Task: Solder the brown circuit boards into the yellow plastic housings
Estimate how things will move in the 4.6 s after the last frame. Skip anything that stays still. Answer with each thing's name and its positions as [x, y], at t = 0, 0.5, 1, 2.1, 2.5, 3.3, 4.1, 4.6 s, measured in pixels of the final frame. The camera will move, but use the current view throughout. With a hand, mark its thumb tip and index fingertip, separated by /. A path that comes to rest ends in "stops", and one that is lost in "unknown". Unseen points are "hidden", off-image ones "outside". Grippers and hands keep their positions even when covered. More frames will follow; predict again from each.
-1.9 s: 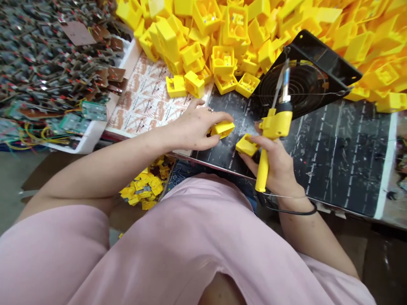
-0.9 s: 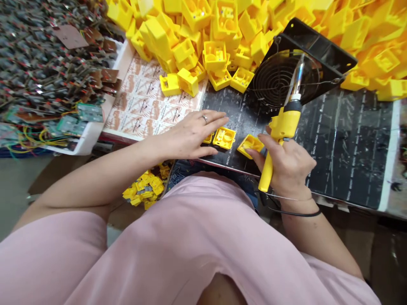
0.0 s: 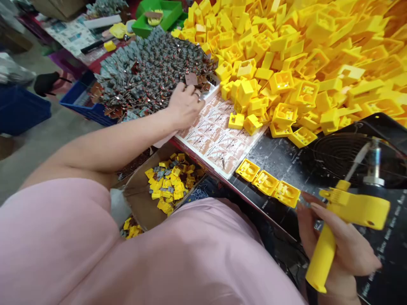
yellow soldering gun: [320, 187] [303, 172] [267, 158] [336, 211] [330, 208] [297, 171] [341, 208] [302, 222]
bunch of small circuit boards: hidden [196, 97] [216, 142] [217, 144] [221, 149] hidden hidden hidden
left hand: [212, 110]/[204, 103] [197, 94]/[203, 77] [215, 138]/[218, 131] [223, 161]/[218, 150] [230, 141]/[232, 137] [234, 165]/[230, 153] [236, 166]/[236, 168] [239, 169]/[236, 171]

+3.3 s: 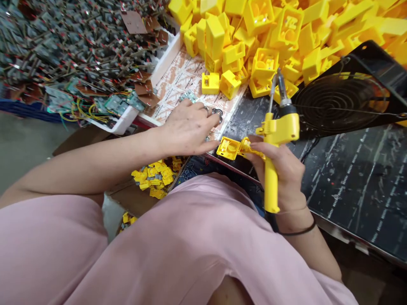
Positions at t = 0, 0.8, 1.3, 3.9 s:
yellow soldering gun: [280, 130] [324, 157] [287, 179] [269, 166]
left hand: [215, 138]/[210, 125] [217, 138]/[218, 140] [221, 140]/[218, 144] [225, 135]/[222, 138]
right hand: [244, 156]/[247, 148] [316, 182]/[361, 146] [284, 191]/[316, 177] [264, 178]/[279, 184]

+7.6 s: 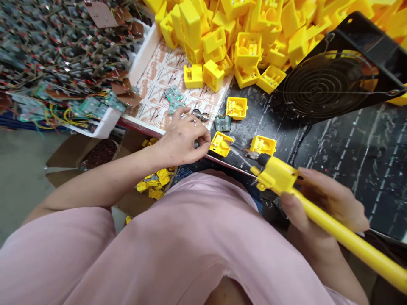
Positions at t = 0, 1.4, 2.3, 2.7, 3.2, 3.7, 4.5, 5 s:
yellow soldering gun: [277, 176] [270, 169] [253, 166] [278, 144] [305, 120] [251, 108] [266, 131] [276, 132]
yellow plastic housing: [221, 144] [221, 144] [221, 144] [221, 144] [237, 124] [240, 112] stops
yellow plastic housing: [263, 147] [263, 147] [263, 147] [263, 147] [265, 142] [224, 136] [226, 143] [226, 143]
left hand: [207, 141]/[205, 146] [210, 138]/[209, 141] [215, 134]/[212, 139] [216, 134]/[212, 136] [232, 135]/[229, 132] [182, 112]/[181, 112] [198, 127]/[196, 128] [209, 130]/[208, 132]
right hand: [268, 187]/[285, 171] [271, 181]/[302, 164] [260, 182]/[267, 186] unknown

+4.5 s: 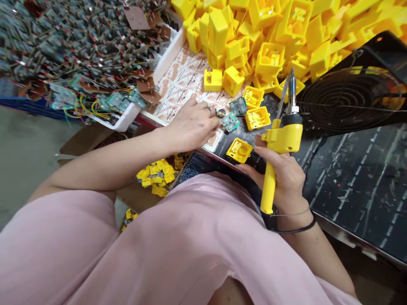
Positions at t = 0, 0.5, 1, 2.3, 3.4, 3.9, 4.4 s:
yellow soldering gun: [282, 139] [294, 141] hidden [287, 182] [276, 173] [279, 173] [277, 154]
left hand: [212, 129]/[209, 130] [224, 133]/[222, 135] [227, 142]/[223, 145] [229, 141]/[222, 145] [231, 135]/[227, 137] [230, 137]/[226, 140] [230, 138]/[228, 140]

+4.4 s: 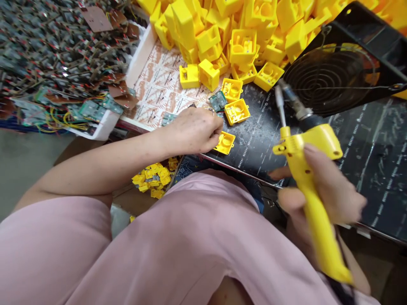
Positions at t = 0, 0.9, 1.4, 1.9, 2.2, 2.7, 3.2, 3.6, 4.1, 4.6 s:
yellow soldering gun: [259, 147] [254, 115] [235, 108] [269, 117] [218, 124] [257, 127] [269, 162] [257, 160] [258, 161] [236, 162]
yellow plastic housing: [224, 142] [231, 134] [235, 134] [240, 133] stops
yellow plastic housing: [209, 75] [204, 85] [203, 70] [203, 146] [201, 146] [208, 142] stops
left hand: [214, 135]/[214, 137] [212, 75]/[201, 68] [209, 82]/[209, 68] [184, 133]/[208, 134] [186, 123]/[186, 121] [196, 133]/[200, 134] [202, 133]/[202, 135] [199, 133]/[204, 136] [200, 133]/[200, 136] [200, 133]/[200, 136]

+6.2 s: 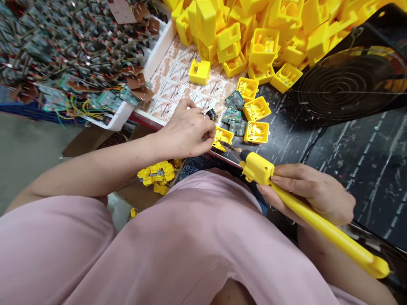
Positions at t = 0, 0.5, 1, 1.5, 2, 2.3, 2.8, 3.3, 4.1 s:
yellow soldering gun: [258, 169] [259, 169] [292, 156] [315, 157] [319, 158] [333, 153] [327, 137] [270, 115] [283, 127]
yellow plastic housing: [199, 71] [199, 71] [199, 71] [199, 71] [199, 71] [217, 79] [239, 114] [244, 134] [251, 143]
left hand: [210, 137]/[207, 140] [211, 138]/[207, 140] [212, 138]/[208, 139] [212, 120]/[222, 117] unknown
right hand: [262, 184]/[266, 184] [270, 191]/[275, 190] [286, 170]/[335, 152] [312, 167]/[354, 157] [313, 170]/[366, 161] [309, 175]/[358, 148] [274, 153]/[283, 142] [237, 145]/[245, 131] [248, 154]/[255, 141]

